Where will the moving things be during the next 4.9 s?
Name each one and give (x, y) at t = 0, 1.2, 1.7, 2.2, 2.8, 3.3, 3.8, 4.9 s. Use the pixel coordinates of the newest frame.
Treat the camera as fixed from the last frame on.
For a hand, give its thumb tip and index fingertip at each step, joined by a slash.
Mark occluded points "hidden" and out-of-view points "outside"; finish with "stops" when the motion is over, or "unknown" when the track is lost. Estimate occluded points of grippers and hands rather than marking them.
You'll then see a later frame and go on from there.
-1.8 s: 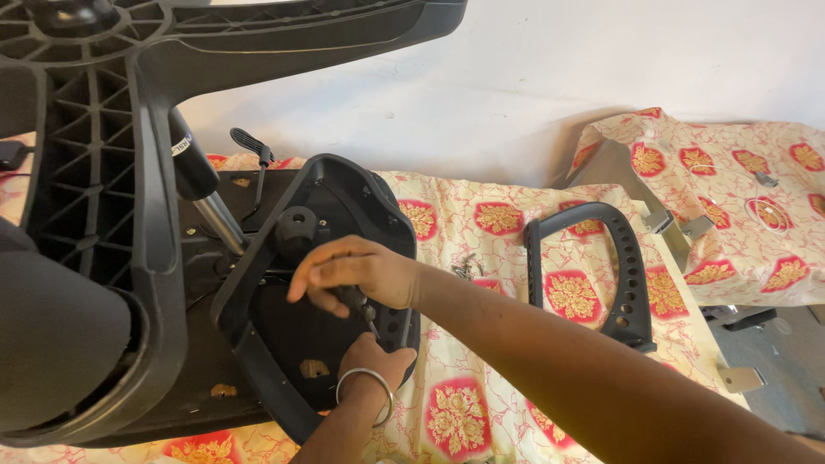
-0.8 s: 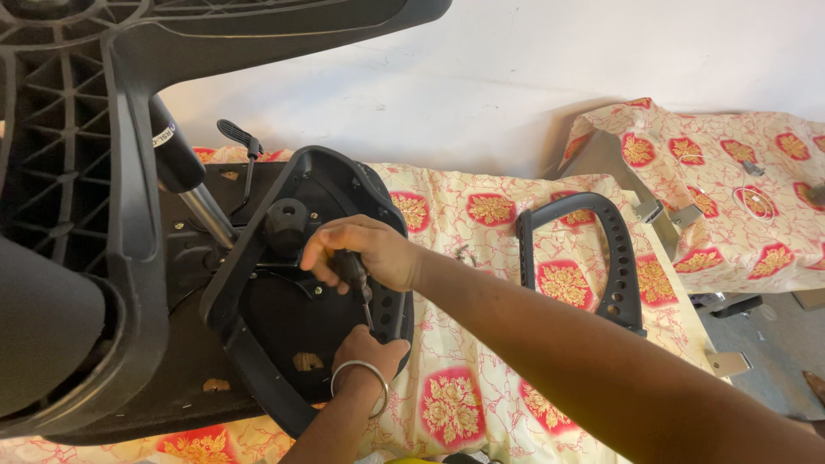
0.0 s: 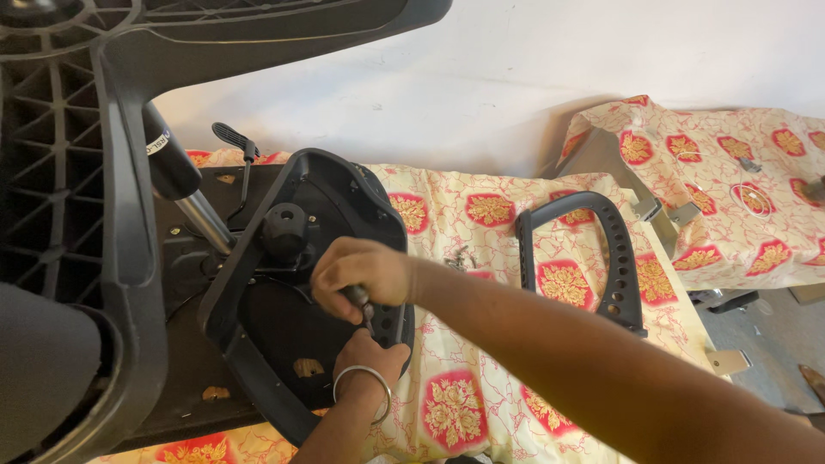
black-handled screwdriver: (361, 304) (370, 286) (358, 308) (360, 312) (357, 304) (352, 283) (360, 280) (352, 277)
right hand: (326, 283)/(350, 314) (343, 249)/(317, 273) (312, 236)/(324, 275) (314, 235)/(324, 275) (318, 222)/(325, 260) (309, 212)/(318, 244) (329, 212)/(334, 239) (352, 281)/(315, 258)

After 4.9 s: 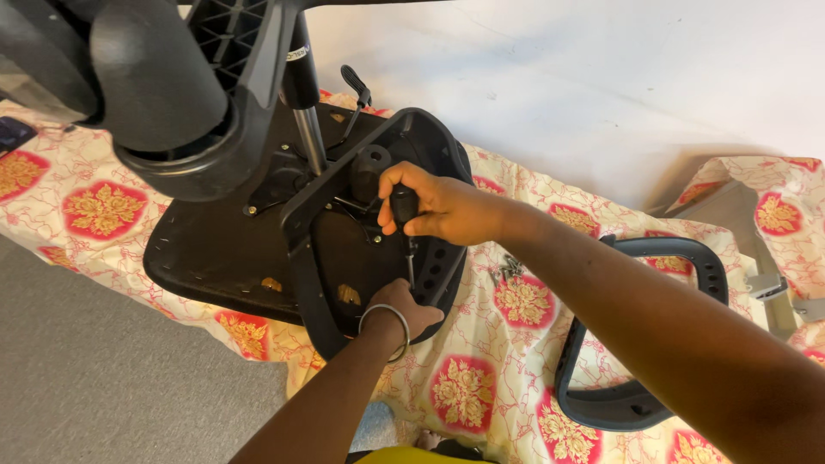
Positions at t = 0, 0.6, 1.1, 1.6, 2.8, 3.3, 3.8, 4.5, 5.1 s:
black-handled screwdriver: (409, 228) (432, 223) (433, 220) (437, 208) (433, 224) (442, 236) (442, 230) (402, 227) (386, 227)
right hand: (407, 232)/(382, 199) (416, 231)/(395, 186) (398, 233)/(397, 179) (403, 228)/(406, 173) (390, 237)/(380, 169) (421, 237)/(397, 202) (416, 233)/(411, 183) (403, 234)/(378, 201) (396, 229)/(372, 189)

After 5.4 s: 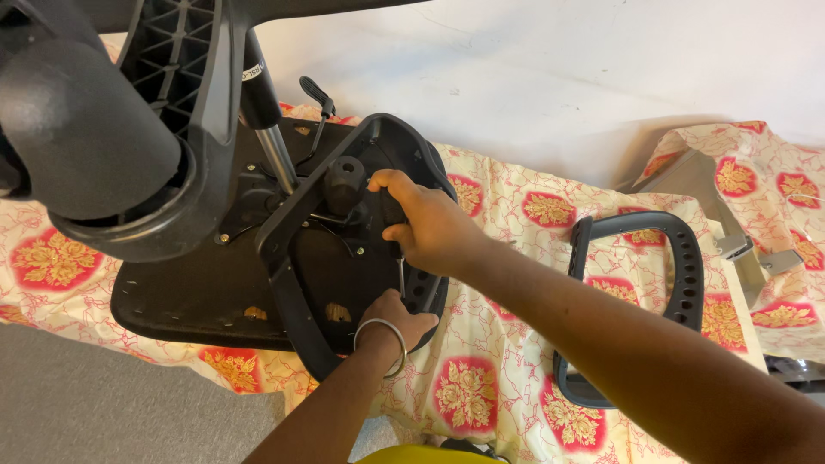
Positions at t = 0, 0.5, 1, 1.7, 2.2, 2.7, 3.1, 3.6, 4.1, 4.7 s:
black-handled screwdriver: (400, 247) (505, 193) (512, 321) (509, 328) stops
black plastic loop armrest: (352, 242) (360, 245) (365, 246) (370, 240) (364, 251) (354, 247) (355, 257) (346, 263) stops
small metal screw: hidden hidden hidden hidden hidden (485, 270) (497, 216) (429, 235) (419, 240) (412, 258)
left hand: (433, 320)/(402, 308) (435, 314)/(410, 315) (400, 308)/(400, 302) (407, 294)/(408, 307) (413, 293)/(403, 306) (432, 315)/(403, 289) (398, 333)/(388, 300) (376, 347)/(380, 300) (414, 345)/(382, 305) (413, 278)/(397, 279)
right hand: (391, 239)/(378, 191) (500, 187)/(526, 142) (516, 297)/(535, 284) (496, 272)/(490, 271) (499, 285)/(496, 296) (487, 258)/(490, 258) (500, 211)/(502, 213) (435, 233)/(433, 230) (422, 240)/(416, 236) (417, 257)/(410, 259)

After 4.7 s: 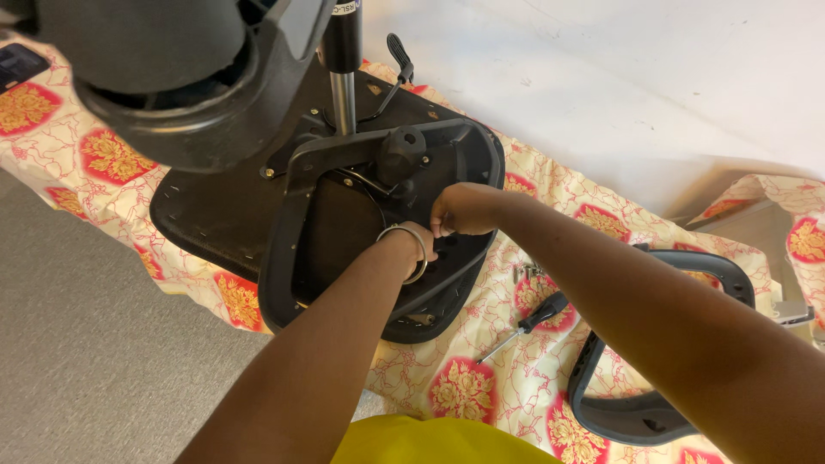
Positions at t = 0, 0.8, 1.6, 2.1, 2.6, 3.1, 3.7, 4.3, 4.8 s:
black-handled screwdriver: (526, 325) (526, 325) (526, 325) (526, 325) (524, 329) (529, 322) (531, 167) (488, 169) (481, 178)
left hand: (434, 254)/(418, 253) (432, 259)/(419, 248) (434, 259)/(420, 244) (433, 258)/(416, 254) (427, 258)/(415, 252) (422, 255)/(415, 249) (428, 247)/(433, 231) stops
right hand: (445, 232)/(437, 233) (440, 237)/(435, 234) (440, 239)/(436, 235) (486, 181)/(477, 168) (517, 296)/(559, 279) (532, 305)/(567, 281) (525, 156)/(597, 90) (487, 161)/(529, 85) (479, 172)/(515, 102)

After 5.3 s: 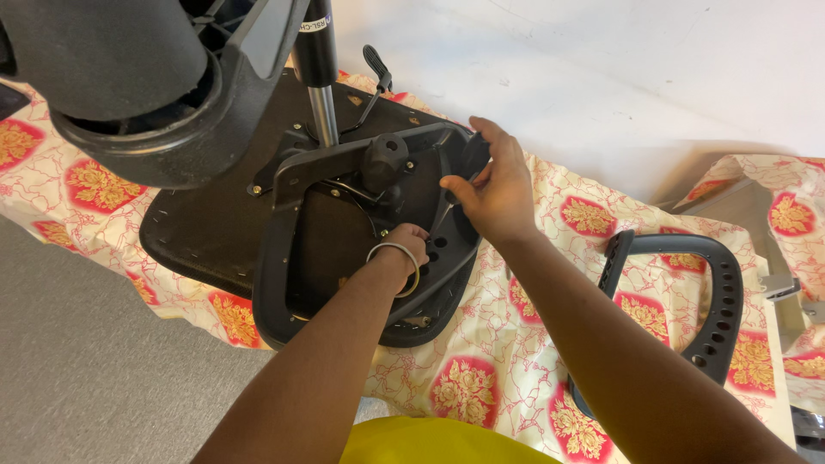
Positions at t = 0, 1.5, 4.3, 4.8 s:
black-handled screwdriver: (460, 184) (405, 186) (420, 186) (423, 184)
left hand: (422, 255)/(426, 243) (407, 265)/(404, 258) unknown
right hand: (445, 185)/(475, 124) (423, 177)/(417, 135) (441, 168)/(437, 150) (446, 166)/(445, 151)

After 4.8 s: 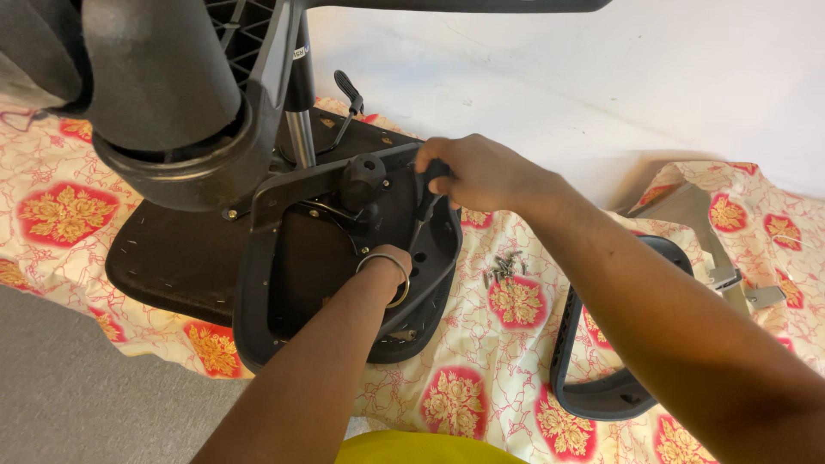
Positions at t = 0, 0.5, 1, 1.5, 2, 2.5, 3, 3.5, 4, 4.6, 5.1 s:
right hand: (436, 185)/(433, 170) (431, 180)/(424, 159) (437, 195)/(413, 163) (437, 200)/(418, 162) (438, 194)/(418, 164) (425, 195)/(417, 164) (406, 184)/(419, 140) (417, 193)/(401, 169) (415, 200)/(396, 172) (414, 202)/(401, 178) (413, 199)/(403, 172)

